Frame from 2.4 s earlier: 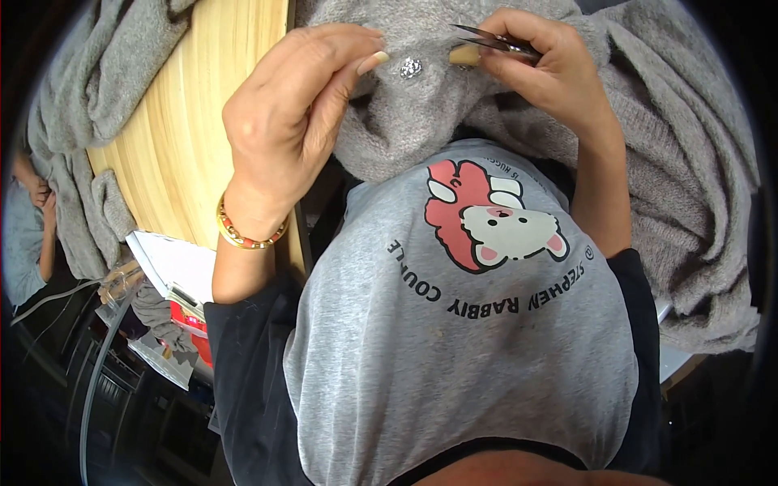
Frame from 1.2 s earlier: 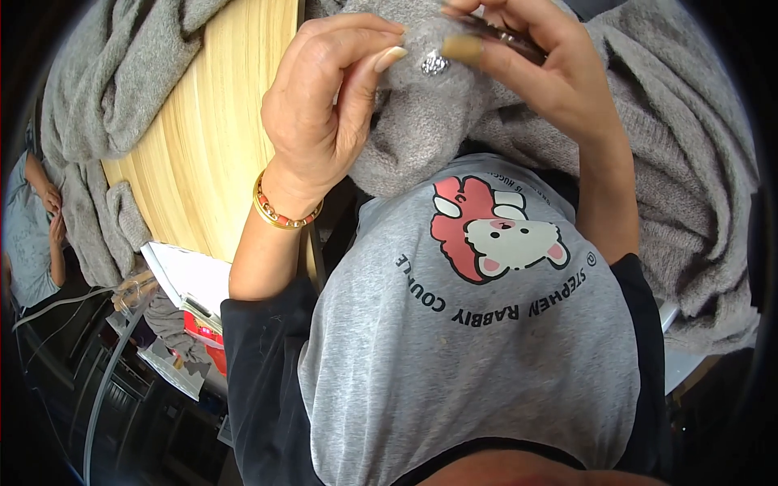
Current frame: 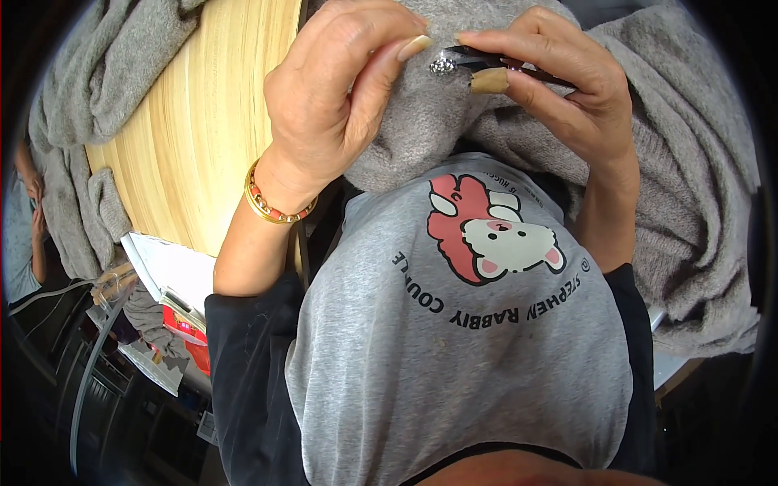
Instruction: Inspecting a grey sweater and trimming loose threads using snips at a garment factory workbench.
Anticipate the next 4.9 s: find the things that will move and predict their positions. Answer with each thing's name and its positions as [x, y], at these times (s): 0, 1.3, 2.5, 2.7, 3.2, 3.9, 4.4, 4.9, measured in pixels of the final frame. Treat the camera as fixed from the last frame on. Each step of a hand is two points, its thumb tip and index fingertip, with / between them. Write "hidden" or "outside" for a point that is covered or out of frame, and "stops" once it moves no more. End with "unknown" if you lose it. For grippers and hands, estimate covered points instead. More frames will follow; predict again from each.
black thread snips: [501, 63] [552, 9] [510, 34] [508, 56] [493, 68] [623, 60] [670, 96] [669, 99]
grey knit sweater: [419, 103] [418, 102] [429, 104] [426, 106] [420, 123] [478, 56] outside outside
left hand: [394, 40]/[405, 17] [393, 46]/[411, 27] [405, 40]/[413, 26] [418, 44]/[425, 24] [416, 52]/[426, 40] [457, 66]/outside unknown
right hand: [504, 82]/[480, 33] [506, 34]/[507, 36] [516, 54]/[506, 5] [513, 70]/[489, 22] [500, 85]/[475, 48] [622, 79]/[624, 42] [661, 109]/[667, 78] [659, 113]/[672, 81]

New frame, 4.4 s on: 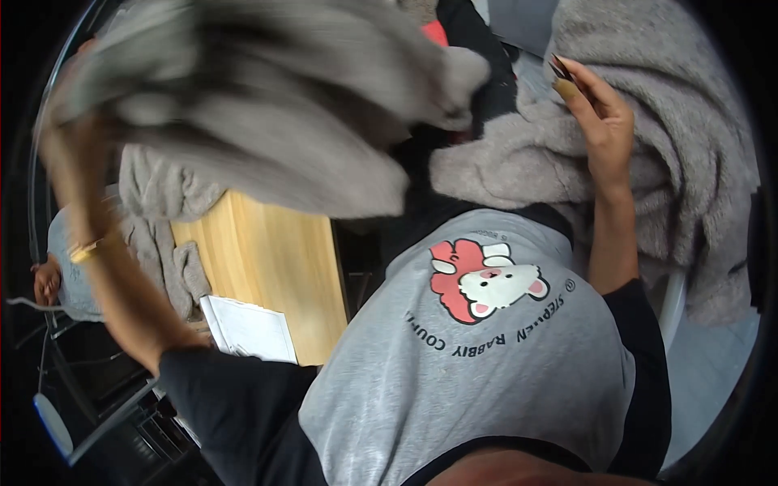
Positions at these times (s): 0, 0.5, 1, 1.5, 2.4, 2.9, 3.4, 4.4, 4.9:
black thread snips: [564, 73] [555, 76] [548, 108] [529, 108] [632, 181] [582, 164] [668, 158] hidden [719, 192]
grey knit sweater: [274, 103] [283, 87] [278, 57] [250, 62] [282, 31] stops
grey knit sweater: hidden hidden hidden hidden [688, 149] [537, 135] [549, 150] [694, 181] [522, 111]
left hand: [151, 46]/[160, 32] [119, 109]/[101, 96] [271, 72]/[263, 59] [196, 87]/[196, 89] [585, 95]/[619, 81] [244, 109]/[248, 83] [337, 76]/[369, 52] [462, 15]/outside [227, 84]/[239, 68]
right hand: [561, 89]/[555, 60] [553, 93]/[549, 60] [536, 111]/[533, 86] [521, 116]/[516, 91] [591, 193]/[592, 123] [541, 161]/[528, 133] [670, 154]/[655, 139] unknown

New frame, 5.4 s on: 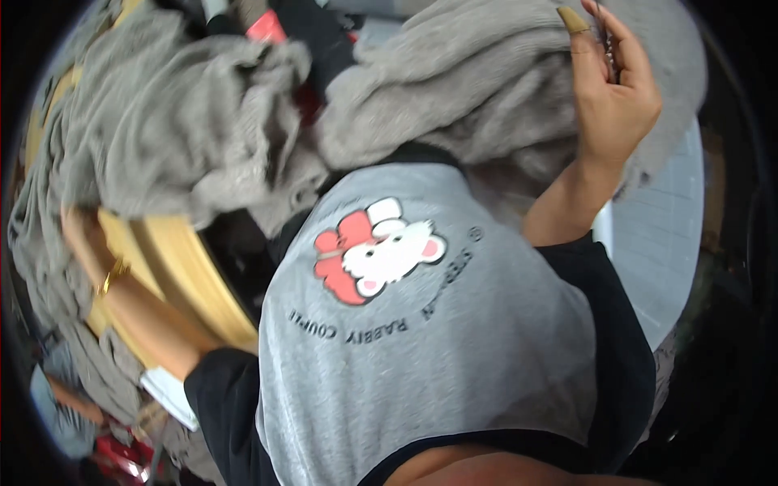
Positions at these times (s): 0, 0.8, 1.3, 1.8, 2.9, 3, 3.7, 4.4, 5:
black thread snips: [607, 46] [370, 86] [367, 67] [369, 45] [310, 26] [303, 29] [306, 35] [310, 41] [315, 65]
grey knit sweater: [194, 128] [256, 153] [272, 146] [263, 117] [227, 160] [224, 162] [209, 164] [205, 152] [207, 158]
left hand: [85, 179]/[84, 168] [223, 145]/[227, 110] [253, 118]/[270, 58] [207, 2]/outside [110, 210]/[99, 194] [110, 197]/[96, 178] [288, 83]/[282, 73] [261, 57]/[259, 61] [274, 60]/[267, 63]
right hand: [579, 37]/[593, 17] [354, 109]/[329, 80] [344, 84]/[331, 64] [355, 56]/[342, 41] [315, 43]/[320, 59] [309, 45]/[314, 63] [280, 25]/[268, 47] [298, 54]/[289, 45] [321, 68]/[299, 55]

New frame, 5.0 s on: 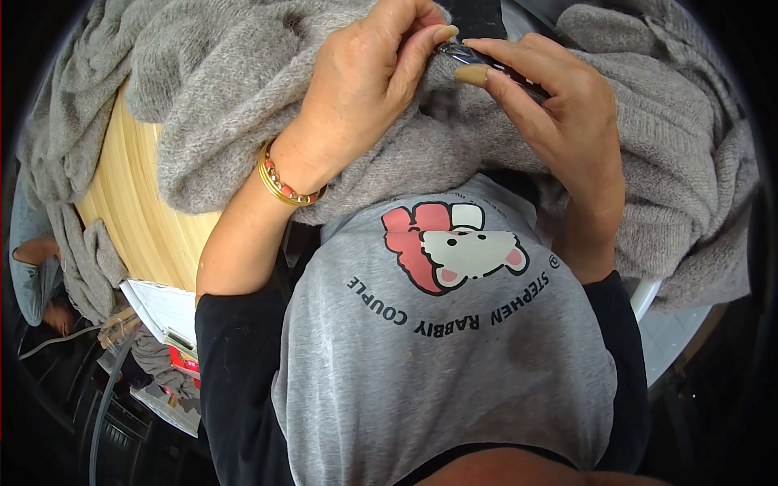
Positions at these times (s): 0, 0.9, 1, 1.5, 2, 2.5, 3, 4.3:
black thread snips: [489, 64] [512, 77] [514, 86] [503, 75] [451, 34] [466, 28] [456, 53] [427, 74]
grey knit sweater: [298, 115] [328, 129] [330, 124] [329, 118] [327, 122] [328, 130] [325, 135] [314, 134]
left hand: [447, 30]/[436, 27] [388, 9]/[386, 6] [372, 27]/[373, 12] [406, 75]/[404, 29] [405, 66]/[405, 39] [396, 56]/[391, 52] [386, 52]/[389, 48] [396, 43]/[399, 48]
right hand: [494, 72]/[475, 40] [503, 94]/[486, 59] [505, 104]/[486, 67] [491, 85]/[478, 57] [432, 51]/[422, 50] [447, 43]/[439, 44] [432, 62]/[427, 48] [432, 83]/[422, 43]

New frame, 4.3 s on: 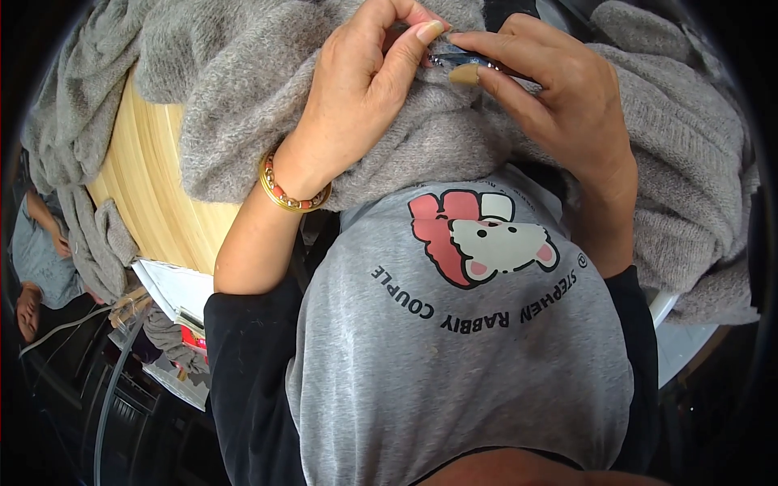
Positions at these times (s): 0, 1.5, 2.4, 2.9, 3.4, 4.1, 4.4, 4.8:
black thread snips: [477, 61] [447, 12] [468, 63] [479, 94] [489, 87] [449, 54] [484, 70] [505, 44]
grey knit sweater: [340, 115] [340, 88] [345, 101] [340, 106] [340, 104] [345, 102] [317, 35] [330, 21]
left hand: [435, 22]/[437, 29] [377, 97]/[393, 66] [398, 152]/[420, 140] [392, 151]/[405, 144] [411, 143]/[404, 129] [393, 102]/[381, 50] [407, 92]/[396, 76] [393, 73]/[392, 67]
right hand: [480, 71]/[473, 25] [415, 30]/[421, 39] [463, 41]/[460, 63] [448, 128]/[447, 131] [462, 125]/[453, 118] [420, 85]/[411, 80] [445, 86]/[441, 84] [462, 63]/[453, 57]

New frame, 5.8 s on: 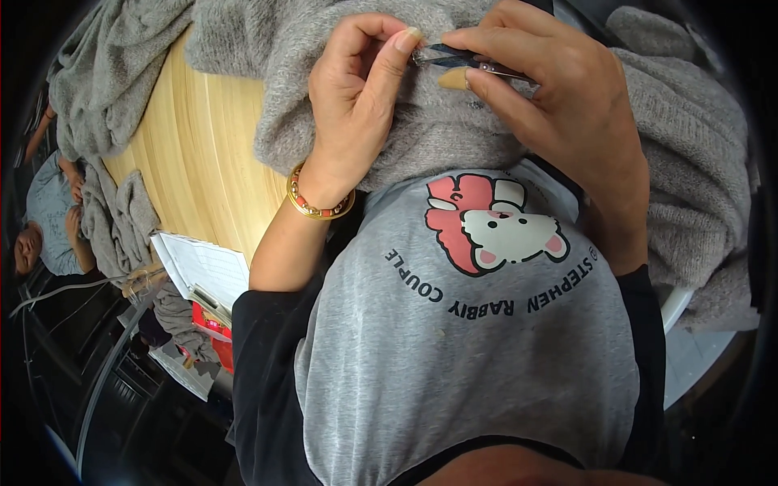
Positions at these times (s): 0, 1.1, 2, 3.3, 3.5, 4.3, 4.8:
black thread snips: [477, 63] hidden [649, 64] [609, 93] [674, 141] hidden hidden
grey knit sweater: [389, 103] [381, 48] [292, 11] outside stops
left hand: [397, 41]/[398, 31] [483, 133]/[486, 91] [123, 38]/[98, 27] unknown
right hand: [484, 79]/[478, 44] [658, 50]/[667, 32] [632, 54]/[638, 31] [598, 89]/[610, 65] [662, 144]/[688, 123] unknown

